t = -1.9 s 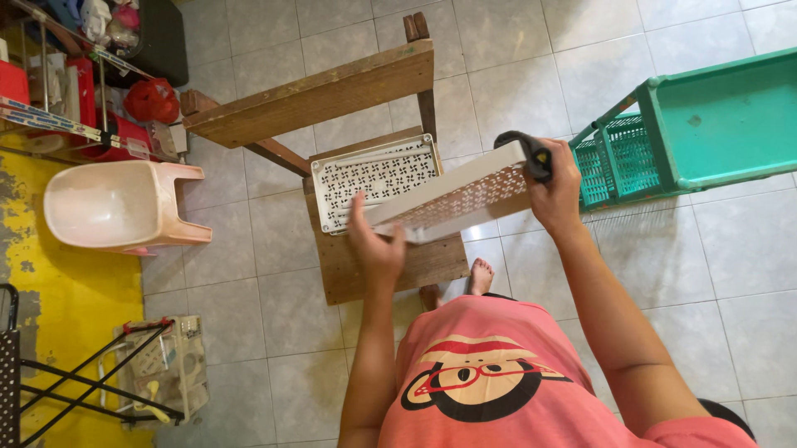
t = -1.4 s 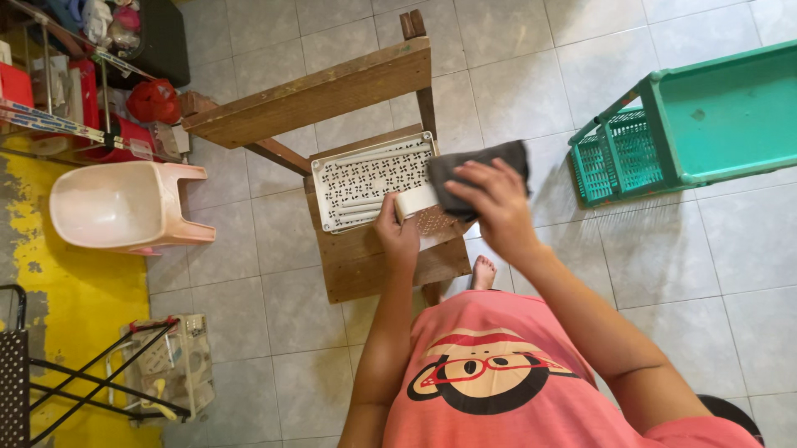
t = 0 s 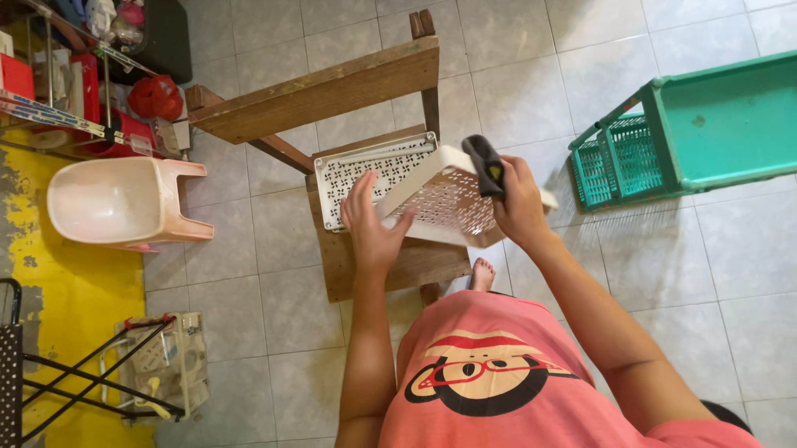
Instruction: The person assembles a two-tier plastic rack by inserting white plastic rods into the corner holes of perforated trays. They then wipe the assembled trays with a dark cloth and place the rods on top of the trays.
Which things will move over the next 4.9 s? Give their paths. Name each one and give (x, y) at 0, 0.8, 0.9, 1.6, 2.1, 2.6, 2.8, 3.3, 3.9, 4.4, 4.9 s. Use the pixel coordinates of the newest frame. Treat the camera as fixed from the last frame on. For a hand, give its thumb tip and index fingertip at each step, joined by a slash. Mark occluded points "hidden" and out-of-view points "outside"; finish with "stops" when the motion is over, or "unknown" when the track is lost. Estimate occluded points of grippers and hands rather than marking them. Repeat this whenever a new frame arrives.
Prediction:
white perforated plastic tray: (455, 199) (517, 209) (498, 212) (456, 204) (491, 204) (482, 206) (465, 192) (502, 188) (504, 196) (481, 200) (467, 179)
dark grey and yellow cloth: (486, 165) (465, 209) (470, 204) (571, 161) (595, 155) (621, 167) (602, 153) (476, 204) (478, 183) (548, 139) (450, 216)
left hand: (411, 211)/(374, 181) (413, 228)/(407, 213) (404, 226)/(397, 210) (375, 207)/(377, 203) (345, 218)/(394, 195) (398, 218)/(410, 207) (392, 206)/(394, 192) (413, 201)/(422, 188) (422, 204)/(431, 194) (415, 205)/(418, 193) (389, 204)/(397, 191)
right hand: (499, 191)/(493, 157) (469, 232)/(451, 205) (472, 218)/(454, 197) (550, 182)/(556, 166) (575, 164)/(584, 141) (605, 181)/(617, 146) (595, 171)/(602, 149) (456, 239)/(451, 214) (482, 200)/(471, 184) (547, 154)/(541, 133) (464, 234)/(446, 225)

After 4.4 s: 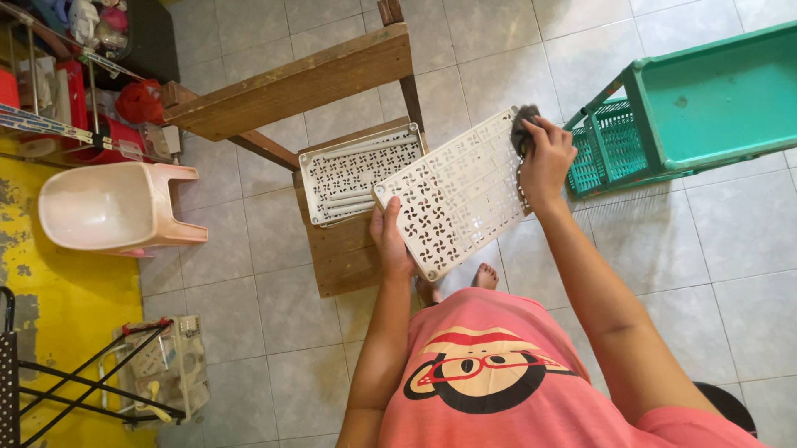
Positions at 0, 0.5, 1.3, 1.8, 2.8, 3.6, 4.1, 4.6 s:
white perforated plastic tray: (461, 193) (447, 173) (462, 197) (459, 186) (485, 186) (399, 192) (395, 202) (430, 200)
dark grey and yellow cloth: (524, 128) (433, 204) (435, 174) (418, 223) (533, 210) (425, 248) (393, 267) (393, 267)
left hand: (394, 201)/(397, 189) (370, 202)/(378, 188) (377, 203)/(391, 192) (376, 201)/(389, 191) (478, 252)/(455, 218) (344, 240)/(335, 229) (332, 240)/(329, 228) (362, 224)/(362, 217)
right hand: (524, 143)/(516, 122) (445, 227)/(426, 220) (439, 168)/(432, 158) (431, 235)/(417, 227) (530, 176)/(527, 171) (448, 226)/(436, 225) (460, 203)/(442, 211) (498, 209)/(497, 204)

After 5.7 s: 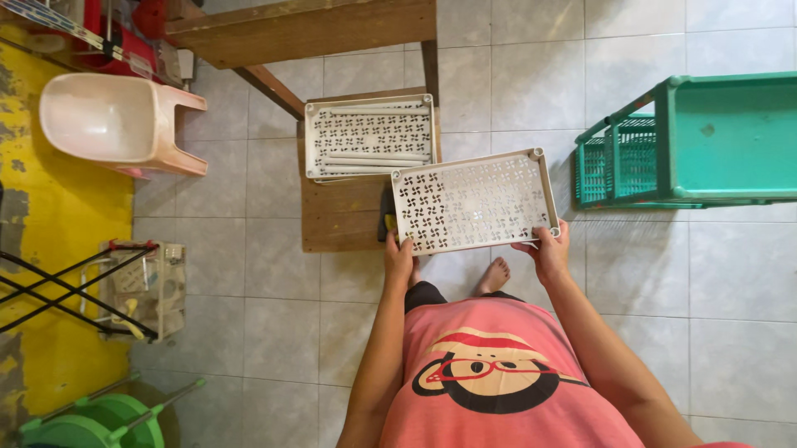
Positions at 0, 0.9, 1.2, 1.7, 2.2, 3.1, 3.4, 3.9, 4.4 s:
white perforated plastic tray: (474, 202) (385, 209) (364, 210) (373, 230) (389, 225) (395, 217) (395, 220) (374, 227) (389, 217)
dark grey and yellow cloth: (387, 214) hidden hidden (405, 205) (441, 198) (405, 201) (407, 204) (409, 192) (423, 199)
left hand: (407, 239)/(403, 226) (323, 241)/(331, 237) (310, 248)/(317, 244) (316, 258)/(323, 255) (341, 250)/(347, 249) (352, 245)/(344, 245) (350, 245)/(343, 242) (317, 253)/(319, 248) (341, 229)/(341, 232)
right hand: (537, 231)/(544, 220) (472, 232)/(465, 230) (405, 231)/(402, 220) (459, 220)/(471, 217) (502, 209)/(513, 209) (477, 225)/(478, 216) (484, 225)/(478, 213) (474, 216)/(475, 206) (486, 223)/(486, 215)

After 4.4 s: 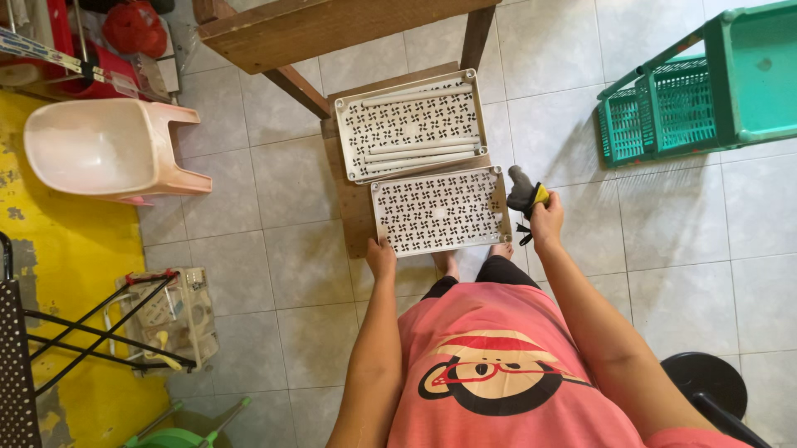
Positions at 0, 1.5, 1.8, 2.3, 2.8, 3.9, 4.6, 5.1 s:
dark grey and yellow cloth: (526, 194) (528, 179) (496, 161) (539, 130) (556, 141) (517, 223) (512, 232) (506, 226)
white plastic rod: (421, 147) (445, 131) (510, 136) (527, 165) (542, 185) (488, 184) (472, 197) (455, 198)
left hand: (382, 232)/(380, 236) (422, 138)/(422, 128) (493, 191)/(482, 165) (525, 177)/(526, 182) (538, 186)/(533, 194) (471, 164)/(462, 152) (469, 181)/(466, 187) (447, 189)/(453, 195)
right hand: (538, 202)/(536, 194) (560, 172)/(536, 175) (499, 153)/(496, 150) (564, 103)/(533, 119) (576, 112)/(557, 124) (508, 196)/(494, 213) (495, 214)/(491, 223) (488, 211)/(497, 216)

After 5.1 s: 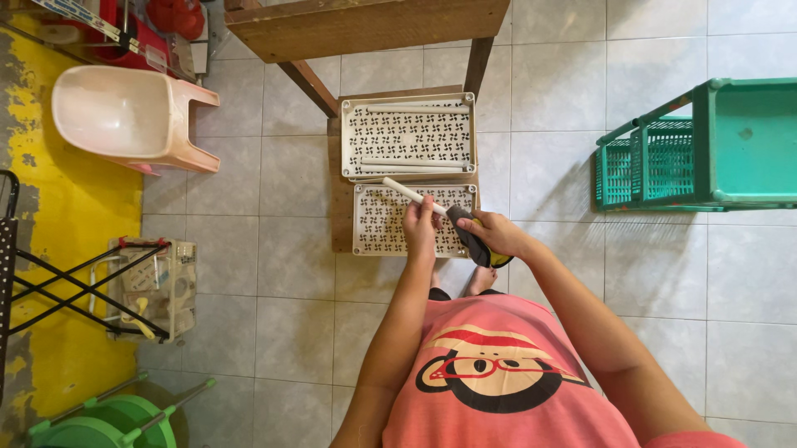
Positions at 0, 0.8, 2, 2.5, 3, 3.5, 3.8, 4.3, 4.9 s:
dark grey and yellow cloth: (476, 239) (491, 225) (502, 155) (530, 155) (531, 158) (500, 197) (495, 214) (492, 207) (480, 212)
white plastic rod: (432, 205) (425, 213) (425, 187) stops
white plastic rod: (411, 162) (411, 162) (502, 150) (518, 186) (529, 197) (528, 235) (521, 213) (489, 176) (434, 196)
left hand: (427, 197)/(433, 204) (418, 204)/(422, 208) (491, 177)/(484, 170) (517, 196)/(506, 188) (529, 195)/(521, 191) (513, 154)/(517, 147) (484, 148)/(477, 148) (472, 162)/(473, 162) (417, 187)/(419, 192)
right hand: (460, 222)/(471, 229) (488, 199)/(483, 212) (519, 151)/(503, 145) (534, 139)/(528, 128) (542, 142)/(526, 145) (519, 164)/(490, 191) (497, 188)/(481, 202) (489, 197)/(492, 190) (465, 232)/(487, 206)

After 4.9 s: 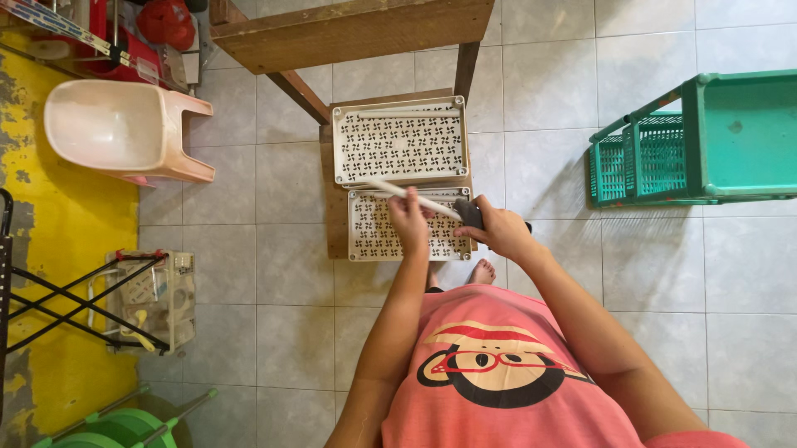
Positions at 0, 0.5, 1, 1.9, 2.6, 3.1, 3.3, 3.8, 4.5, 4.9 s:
dark grey and yellow cloth: (471, 214) (492, 212) (506, 199) (498, 180) (521, 167) (519, 159) (504, 159) (488, 200) (478, 217) (479, 226)
white plastic rod: (421, 202) (408, 224) (414, 194) stops
white plastic rod: (406, 177) (406, 177) (402, 165) (467, 147) (522, 192) (510, 219) (515, 191) (529, 232) (486, 192) (469, 192)
left hand: (409, 192)/(411, 196) (402, 219)/(404, 224) (423, 166)/(416, 155) (468, 175)/(463, 164) (513, 198)/(505, 189) (509, 186)/(506, 193) (506, 190)/(497, 184) (497, 161)/(495, 153) (457, 158)/(454, 166) (444, 167)/(449, 177)
right hand: (457, 235)/(478, 208) (500, 209)/(496, 206) (512, 200)/(505, 195) (523, 181)/(507, 172) (534, 162)/(523, 152) (550, 144)/(514, 150) (516, 154)/(502, 153) (505, 170)/(476, 182) (482, 200)/(474, 203) (478, 207)/(470, 218)

